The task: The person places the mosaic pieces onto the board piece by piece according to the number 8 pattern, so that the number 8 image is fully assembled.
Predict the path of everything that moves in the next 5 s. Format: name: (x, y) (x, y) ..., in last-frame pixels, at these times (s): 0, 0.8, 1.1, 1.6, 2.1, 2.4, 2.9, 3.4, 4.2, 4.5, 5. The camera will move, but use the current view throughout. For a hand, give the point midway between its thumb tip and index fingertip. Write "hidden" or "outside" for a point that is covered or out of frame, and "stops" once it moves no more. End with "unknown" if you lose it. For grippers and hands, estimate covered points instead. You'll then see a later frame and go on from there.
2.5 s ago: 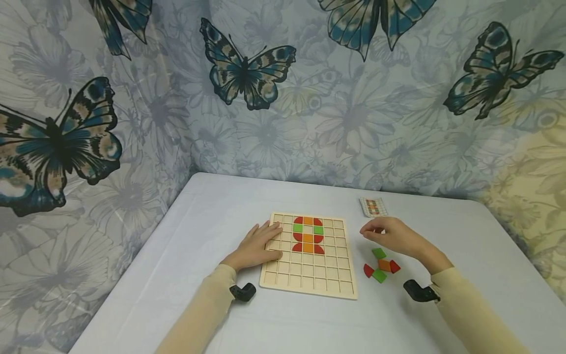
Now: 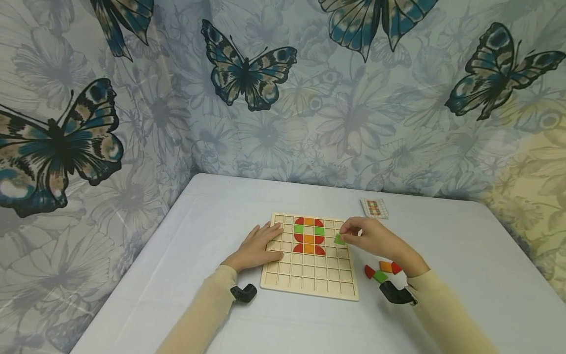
green square mosaic tile: (340, 240) (324, 248) (321, 252) (321, 256) (322, 259) stops
right hand: (350, 239) (333, 246) (330, 249) (329, 255) (329, 258) (328, 259) (327, 258) (328, 259) (331, 256) (341, 246) (368, 246)

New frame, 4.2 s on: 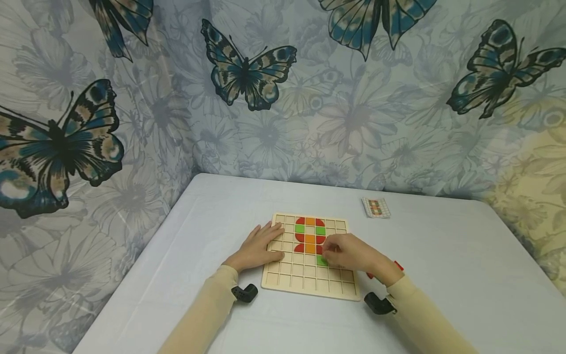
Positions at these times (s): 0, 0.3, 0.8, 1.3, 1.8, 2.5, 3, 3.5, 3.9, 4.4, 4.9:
green square mosaic tile: (381, 277) (381, 277) (381, 277) (381, 277) (381, 274) (377, 251) (343, 239) (317, 240) (301, 249) (299, 256) (299, 258)
right hand: (331, 256) (342, 245) (369, 245) (383, 266) (387, 279) (381, 256) (354, 240) (326, 242) (309, 246) (306, 254) (305, 254)

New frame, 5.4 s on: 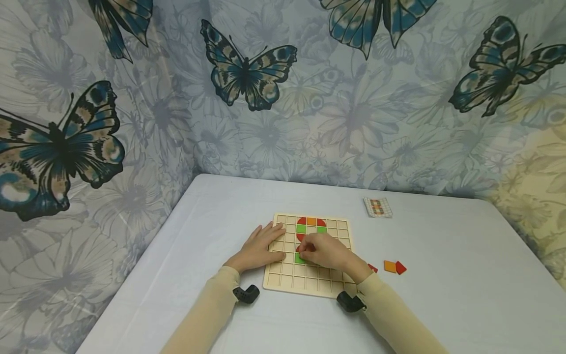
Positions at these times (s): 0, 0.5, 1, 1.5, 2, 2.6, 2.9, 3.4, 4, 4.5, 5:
red quarter-circle mosaic tile: (401, 267) (401, 267) (401, 267) (401, 267) (401, 267) (401, 267) (401, 265) (401, 266) (408, 266) (387, 249) (362, 241)
right hand: (307, 256) (316, 248) (347, 245) (373, 244) (390, 251) (397, 266) (398, 268) (405, 271) (406, 273) (391, 251) (370, 240)

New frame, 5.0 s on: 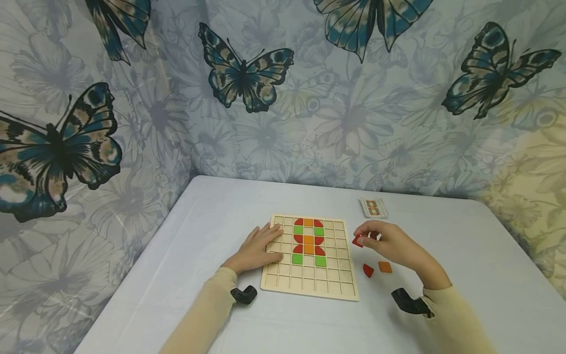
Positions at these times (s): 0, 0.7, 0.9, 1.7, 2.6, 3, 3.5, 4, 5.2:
red quarter-circle mosaic tile: (358, 241) (330, 250) (325, 254) (321, 270) stops
right hand: (366, 240) (337, 249) (335, 254) (332, 269) (331, 271) (330, 269) (331, 263) (357, 248) (399, 267)

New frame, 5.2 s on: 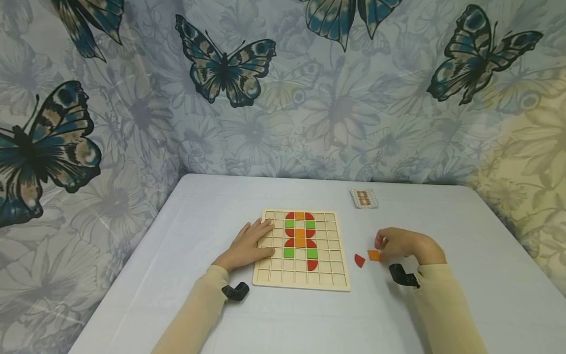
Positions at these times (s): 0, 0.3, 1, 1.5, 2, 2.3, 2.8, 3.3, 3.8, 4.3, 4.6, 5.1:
orange square mosaic tile: (374, 256) (364, 244) (348, 230) (338, 220) (328, 227) (319, 232) (305, 247) (301, 261) stops
right hand: (389, 255) (378, 246) (362, 233) (352, 224) (338, 226) (330, 231) (314, 246) (308, 259) (308, 263) (308, 263) (308, 263) (320, 255)

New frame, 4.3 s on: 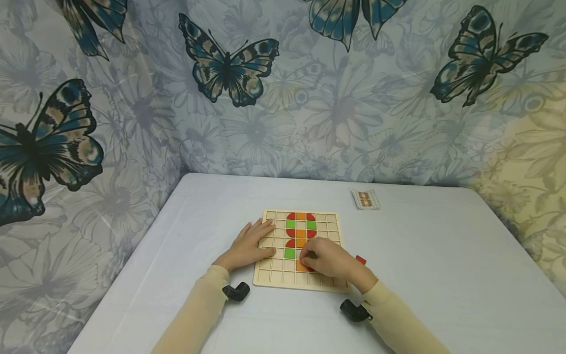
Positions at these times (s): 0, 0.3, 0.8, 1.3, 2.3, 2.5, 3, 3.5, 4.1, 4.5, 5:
red quarter-circle mosaic tile: (362, 260) (362, 260) (362, 260) (362, 260) (361, 264) (361, 263) (362, 263) (362, 263) (359, 255) (355, 249) (345, 240)
right hand: (309, 264) (309, 264) (321, 255) (345, 251) (364, 260) (366, 261) (365, 262) (367, 262) (367, 260) (363, 255) (352, 241)

